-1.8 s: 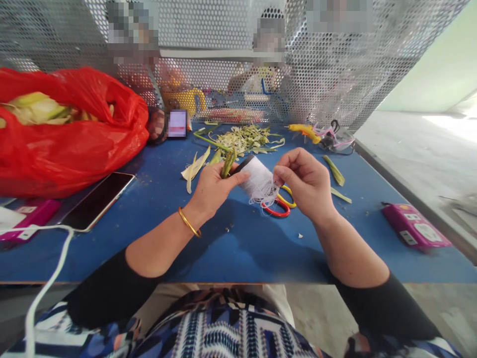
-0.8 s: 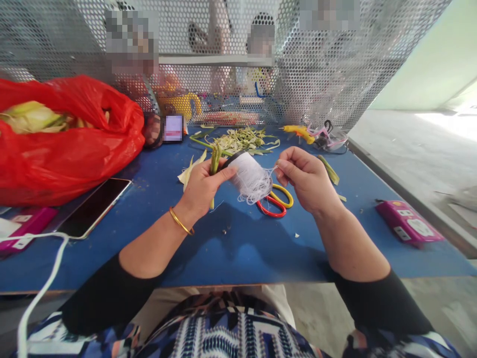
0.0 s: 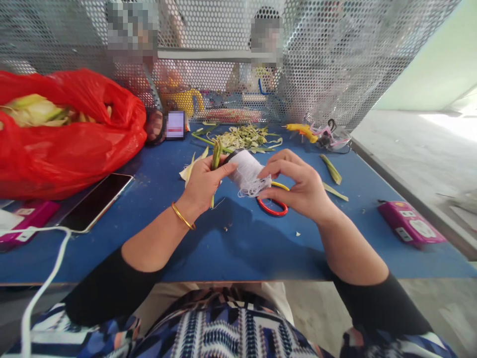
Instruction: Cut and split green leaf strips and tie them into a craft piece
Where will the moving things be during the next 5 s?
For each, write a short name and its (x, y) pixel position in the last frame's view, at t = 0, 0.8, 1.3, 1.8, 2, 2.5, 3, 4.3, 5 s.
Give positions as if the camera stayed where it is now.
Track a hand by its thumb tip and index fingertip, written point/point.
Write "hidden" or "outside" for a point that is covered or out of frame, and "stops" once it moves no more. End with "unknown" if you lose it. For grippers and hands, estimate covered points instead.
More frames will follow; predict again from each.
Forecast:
white thread spool: (247, 172) (255, 189) (249, 170) (258, 176) (253, 184) (262, 173) (274, 164) (278, 157) (249, 196)
rolled green leaf bundle: (215, 164) (222, 176) (215, 185) (216, 165) (220, 165) (204, 158) (191, 156) hidden (173, 164)
left hand: (242, 165)/(232, 167) (250, 176)/(234, 176) (232, 165)/(224, 169) (243, 167)/(238, 160) (244, 170)/(240, 170) (229, 152)/(223, 158) (214, 142)/(209, 148) unknown
right hand: (257, 190)/(263, 182) (279, 155)/(284, 162) (266, 180)/(267, 151) (256, 176)/(265, 164) (250, 184)/(258, 170) (264, 168)/(268, 161) (280, 154)/(281, 153) (300, 141)/(275, 137) (262, 210)/(246, 180)

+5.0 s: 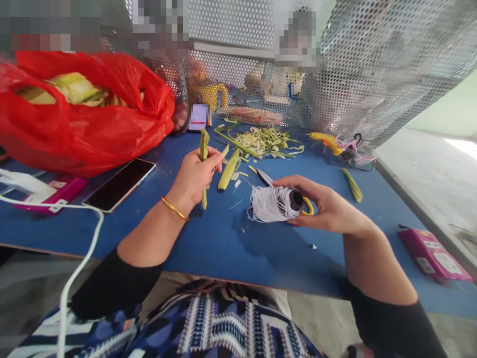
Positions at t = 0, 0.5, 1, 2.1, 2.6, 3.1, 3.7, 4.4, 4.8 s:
white thread spool: (274, 204) (267, 203) (279, 200) (270, 208) (273, 217) (280, 217) stops
rolled green leaf bundle: (204, 161) (207, 166) (211, 170) (219, 157) (247, 161) (258, 156) (251, 187) (256, 198) (266, 203)
left hand: (227, 157)/(220, 163) (228, 157)/(222, 162) (231, 165)/(224, 167) (247, 148)/(240, 161) (269, 166)/(265, 176) (289, 163)/(275, 170) (256, 196)/(254, 200) (267, 201)/(264, 207) (274, 212)/(267, 206)
right hand: (287, 220)/(274, 187) (270, 219)/(267, 192) (293, 214)/(279, 192) (280, 225)/(277, 201) (280, 229)/(288, 213) (291, 175)/(283, 190) (301, 170)/(291, 184) (302, 170)/(291, 183) (304, 172)/(293, 182)

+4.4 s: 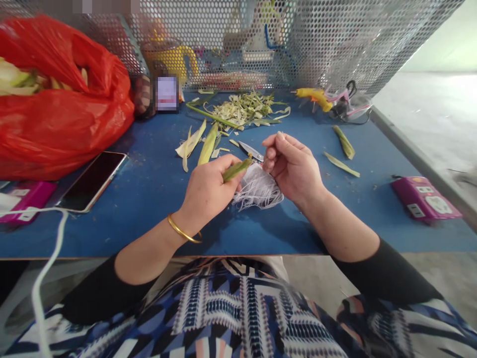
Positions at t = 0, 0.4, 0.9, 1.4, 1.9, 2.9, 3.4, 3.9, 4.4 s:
rolled green leaf bundle: (233, 171) (247, 175) (245, 164) (236, 159) (239, 161) (244, 164) stops
left hand: (244, 172)/(243, 179) (256, 183)/(249, 178) (257, 174)/(253, 176) (248, 168)/(245, 172) unknown
right hand: (275, 128)/(267, 147) (277, 130)/(269, 145) (277, 128)/(269, 143) (274, 128)/(269, 143) (276, 126)/(268, 142) (281, 125)/(279, 140) (283, 121)/(279, 136) (265, 125)/(260, 136) (281, 152)/(280, 153)

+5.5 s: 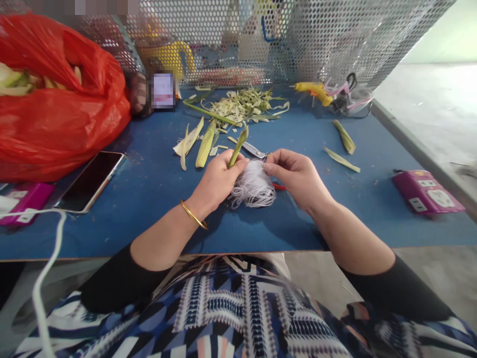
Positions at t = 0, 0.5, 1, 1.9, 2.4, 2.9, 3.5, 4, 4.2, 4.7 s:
rolled green leaf bundle: (236, 153) (244, 160) (231, 154) (192, 148) (177, 161) (155, 154) (148, 153) (217, 149) (237, 148) (208, 155)
left hand: (246, 161)/(244, 168) (255, 170)/(255, 171) (246, 160)/(246, 166) (220, 137)/(212, 150) (207, 139)/(195, 152) (187, 124)/(182, 135) (183, 129)/(177, 137) unknown
right hand: (262, 165)/(268, 171) (259, 164)/(269, 171) (262, 164)/(271, 170) (267, 178)/(276, 183) (264, 178)/(274, 184) (267, 173)/(271, 178) (240, 160)/(243, 169) (250, 148)/(260, 158) (253, 145)/(263, 156) (276, 160)/(281, 166)

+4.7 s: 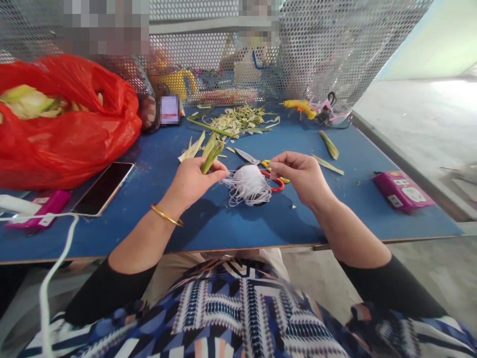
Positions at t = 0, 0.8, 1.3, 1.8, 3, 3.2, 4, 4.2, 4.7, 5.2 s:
rolled green leaf bundle: (209, 161) (242, 179) (235, 174) (234, 175) (239, 164) (239, 163) (237, 163) (234, 160) (220, 183) (209, 184)
left hand: (228, 173)/(226, 174) (253, 200)/(248, 164) (248, 200)/(246, 164) (247, 200)/(246, 164) (257, 186)/(253, 164) (257, 186)/(252, 164) (255, 185)/(252, 165) (248, 168)/(248, 164) (250, 175)/(239, 178) (236, 177)/(229, 179)
right hand: (266, 163)/(271, 169) (260, 212)/(257, 216) (262, 172)/(261, 168) (262, 165)/(268, 167) (261, 155)/(263, 149) (260, 155)/(262, 150) (281, 167)/(286, 172) (283, 158)/(291, 166) (239, 200)/(242, 208) (277, 179)/(272, 171)

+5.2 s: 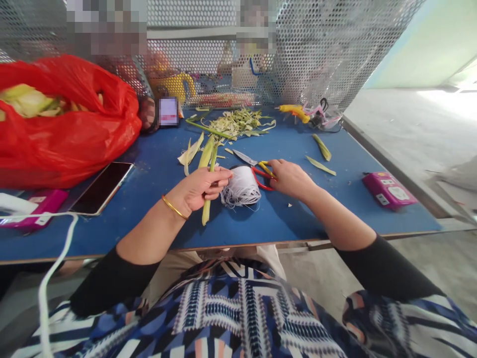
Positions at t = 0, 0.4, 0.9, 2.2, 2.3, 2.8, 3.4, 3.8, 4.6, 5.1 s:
white thread spool: (242, 186) (242, 186) (242, 186) (242, 186) (242, 186) (242, 186) (242, 186) (254, 181) (285, 137) (278, 132)
rolled green leaf bundle: (209, 182) (208, 185) (212, 184) (215, 184) (216, 184) (214, 183) (202, 177) (198, 168) (206, 164) (206, 163)
red and yellow scissors: (259, 169) (275, 173) (278, 204) (264, 209) (265, 210) (265, 212) (287, 172) (274, 159) stops
left hand: (235, 176)/(228, 178) (231, 174)/(225, 178) (234, 173)/(225, 176) (237, 174)/(226, 180) (237, 174)/(227, 180) (235, 171)/(223, 179) (224, 164)/(217, 169) (221, 151)/(216, 157) (232, 149)/(225, 152) (229, 142)/(226, 154)
right hand: (273, 179)/(269, 171) (277, 182)/(276, 169) (307, 203)/(276, 212) (277, 201)/(265, 223) (277, 202)/(264, 224) (284, 206)/(263, 226) (283, 178)/(289, 168) (259, 174)/(268, 161) (278, 141)/(283, 127) (228, 143)/(233, 155)

